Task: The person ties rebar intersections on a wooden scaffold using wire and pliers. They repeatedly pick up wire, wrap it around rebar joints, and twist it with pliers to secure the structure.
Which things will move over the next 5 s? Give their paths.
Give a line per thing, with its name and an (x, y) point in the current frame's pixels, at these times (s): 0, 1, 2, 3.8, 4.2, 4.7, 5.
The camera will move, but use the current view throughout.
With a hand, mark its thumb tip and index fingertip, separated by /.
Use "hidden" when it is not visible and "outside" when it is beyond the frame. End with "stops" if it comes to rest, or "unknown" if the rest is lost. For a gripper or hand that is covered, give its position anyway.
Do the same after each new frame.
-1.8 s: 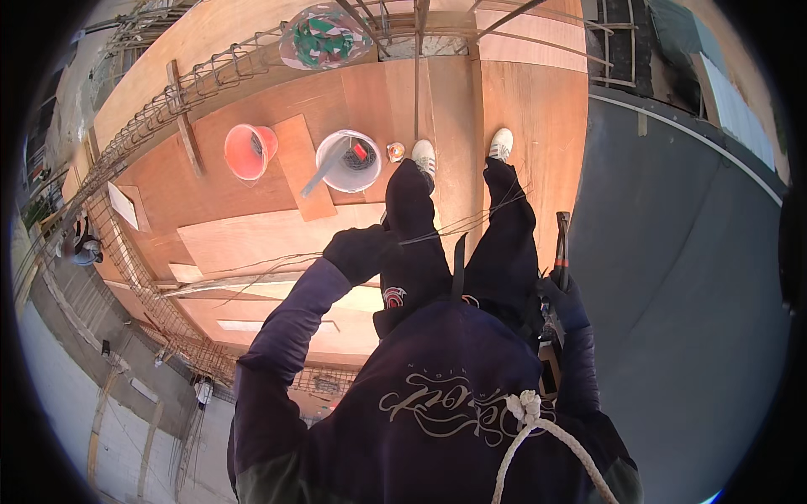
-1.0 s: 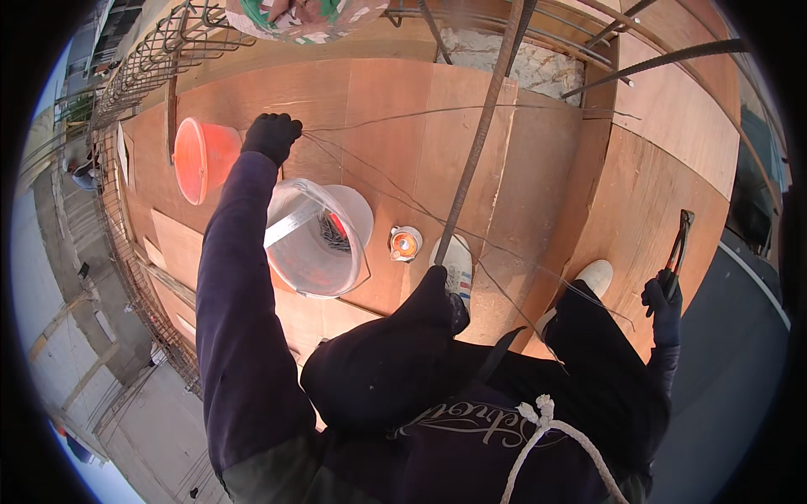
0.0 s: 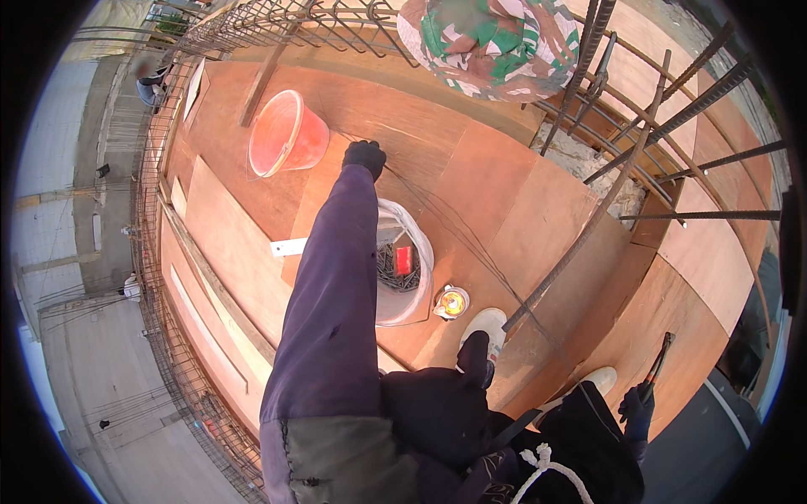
pliers with black and orange handles: (656, 365) (662, 356) (657, 354) (640, 289) (644, 270) (649, 256) (651, 259)
white plastic bucket: (393, 262) (358, 268) (389, 278) stops
left hand: (374, 159)/(372, 156) (321, 262)/(324, 257) (461, 302)/(486, 295) (655, 237)/(648, 193) (660, 224)/(652, 190) (656, 234)/(653, 237) (657, 233)/(654, 234)
right hand: (633, 388)/(636, 388) (645, 368)/(650, 372) (642, 360)/(657, 370) (633, 309)/(624, 291) (643, 291)/(634, 269) (648, 286)/(638, 261) (659, 286)/(648, 261)

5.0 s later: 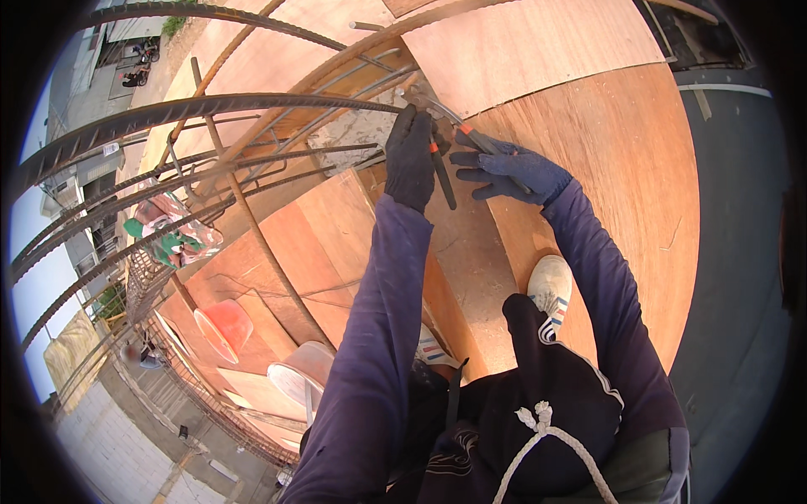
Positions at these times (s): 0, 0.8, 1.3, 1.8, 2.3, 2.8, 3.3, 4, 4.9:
pliers with black and orange handles: (450, 139) (471, 121) (475, 116) (451, 101) (451, 99) (462, 120) (425, 174) (407, 134) (408, 147)
left hand: (423, 115)/(430, 114) (448, 88)/(468, 80) (459, 80)/(468, 90) (446, 72)/(453, 74) (459, 89)/(448, 74) (467, 103)/(456, 118) (432, 136)/(420, 141) (416, 119)/(410, 119) (430, 133)/(424, 144)
right hand: (480, 156)/(459, 138) (497, 140)/(495, 155) (497, 136)/(496, 150) (476, 126)/(469, 139) (476, 128)/(456, 137) (505, 150)/(491, 152) (428, 205)/(434, 208) (399, 165)/(406, 158) (390, 179)/(400, 196)

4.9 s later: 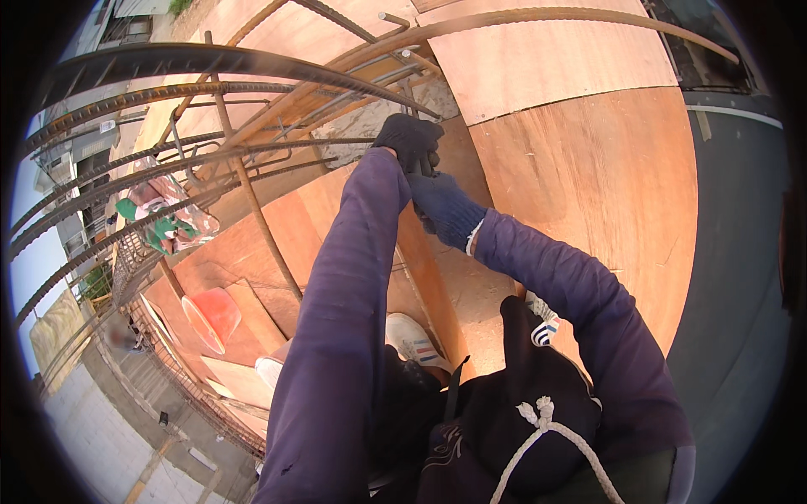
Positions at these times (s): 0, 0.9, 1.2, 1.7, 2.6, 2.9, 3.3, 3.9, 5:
pliers with black and orange handles: (420, 145) (415, 172) (415, 160) (405, 148) (410, 150) (415, 141) (417, 139) (408, 137) (527, 177)
left hand: (442, 133)/(436, 144) (431, 138)/(427, 152) (429, 140)/(423, 153) (426, 127)/(414, 140) (417, 135)/(412, 127) (420, 125)/(413, 124) (419, 126)/(415, 123) (401, 110)/(402, 130) (528, 227)/(509, 190)
right hand: (400, 176)/(408, 194) (390, 205)/(401, 221) (393, 207)/(389, 206) (362, 192)/(351, 195) (394, 184)/(394, 179) (416, 181)/(412, 155) (415, 181)/(418, 144) (407, 140)/(412, 134) (518, 223)/(532, 180)

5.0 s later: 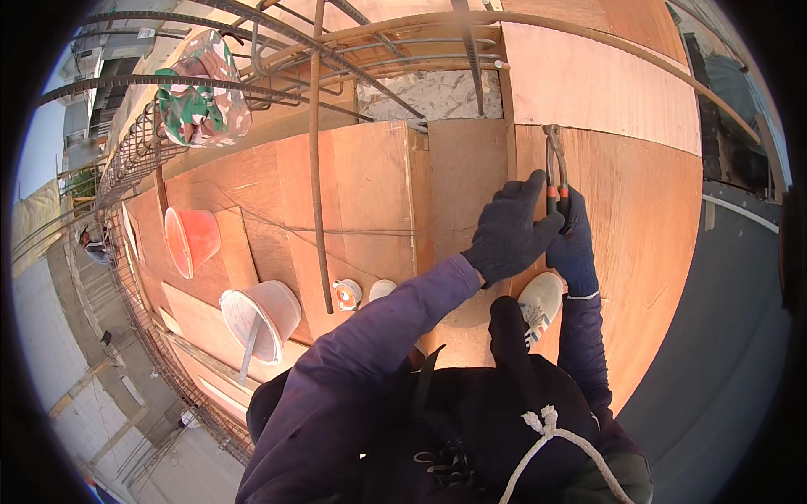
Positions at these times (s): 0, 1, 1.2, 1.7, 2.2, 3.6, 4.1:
pliers with black and orange handles: (556, 183) (583, 198) stops
bundle of thin tie wires: (309, 229) (309, 229) (293, 234) (287, 231) (290, 230) (307, 224) (309, 219)
single strand of tie wire: hidden hidden hidden hidden hidden (417, 218) (411, 184)
left hand: (549, 223)/(540, 187) (318, 235)/(321, 243) (320, 228)/(325, 236) (317, 226)/(325, 229) (350, 223)/(358, 207) (341, 212)/(350, 202) (337, 284)/(313, 260)
right hand: (535, 224)/(556, 191) (457, 222)/(451, 204) (406, 235)/(405, 224) (376, 204)/(383, 195) (389, 229)/(389, 223) (475, 245)/(475, 246) (485, 206)/(489, 208)

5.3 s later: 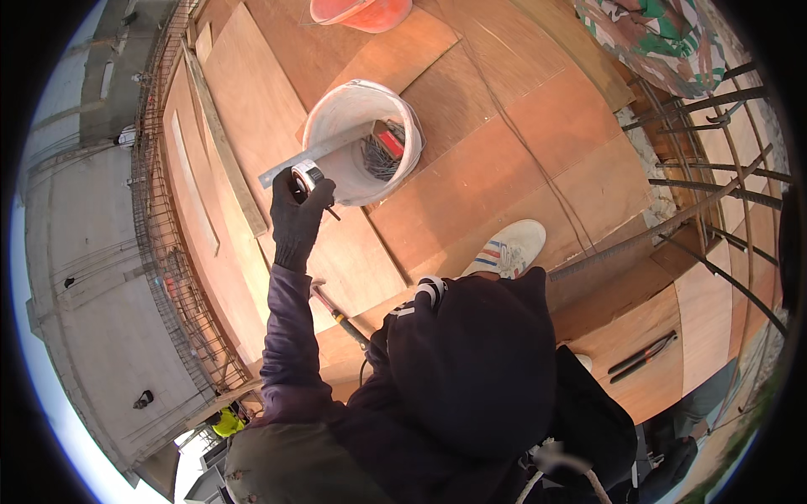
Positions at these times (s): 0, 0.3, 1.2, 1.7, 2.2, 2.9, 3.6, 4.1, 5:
single strand of tie wire: hidden hidden hidden hidden (613, 343) (540, 249) (611, 234) (603, 214) (632, 213)
white plastic bucket: (362, 142) (362, 142) (334, 139) (300, 95) stops
round tape measure: (308, 180) (383, 157) (351, 156) hidden hidden hidden hidden hidden hidden
left hand: (326, 183)/(308, 173) (398, 168)/(374, 148) (309, 185)/(320, 181) (310, 124)/(309, 127) (520, 229)/(533, 206) (538, 250)/(554, 250) (585, 205)/(601, 205) (612, 178)/(615, 180) (624, 169)/(630, 175)

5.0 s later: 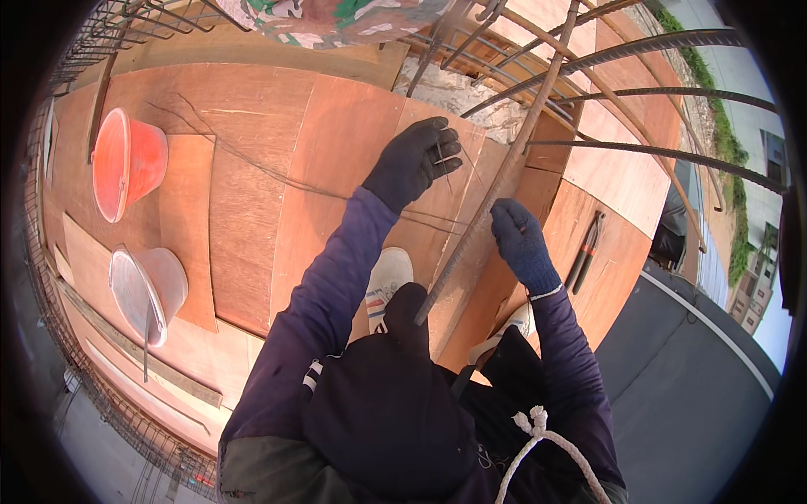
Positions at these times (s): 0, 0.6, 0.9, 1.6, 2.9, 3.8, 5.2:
single strand of tie wire: (469, 161) (490, 109) (460, 85) (467, 78) hidden hidden hidden
left hand: (431, 129)/(442, 127) (440, 92)/(444, 90) (405, 65)/(408, 64) (420, 47)/(426, 45) unknown
right hand: (495, 213)/(487, 215) (523, 169)/(519, 163) (514, 131)/(514, 127) (506, 113)/(508, 105) (473, 76)/(469, 66) (490, 76)/(486, 68) (492, 75)/(485, 67)

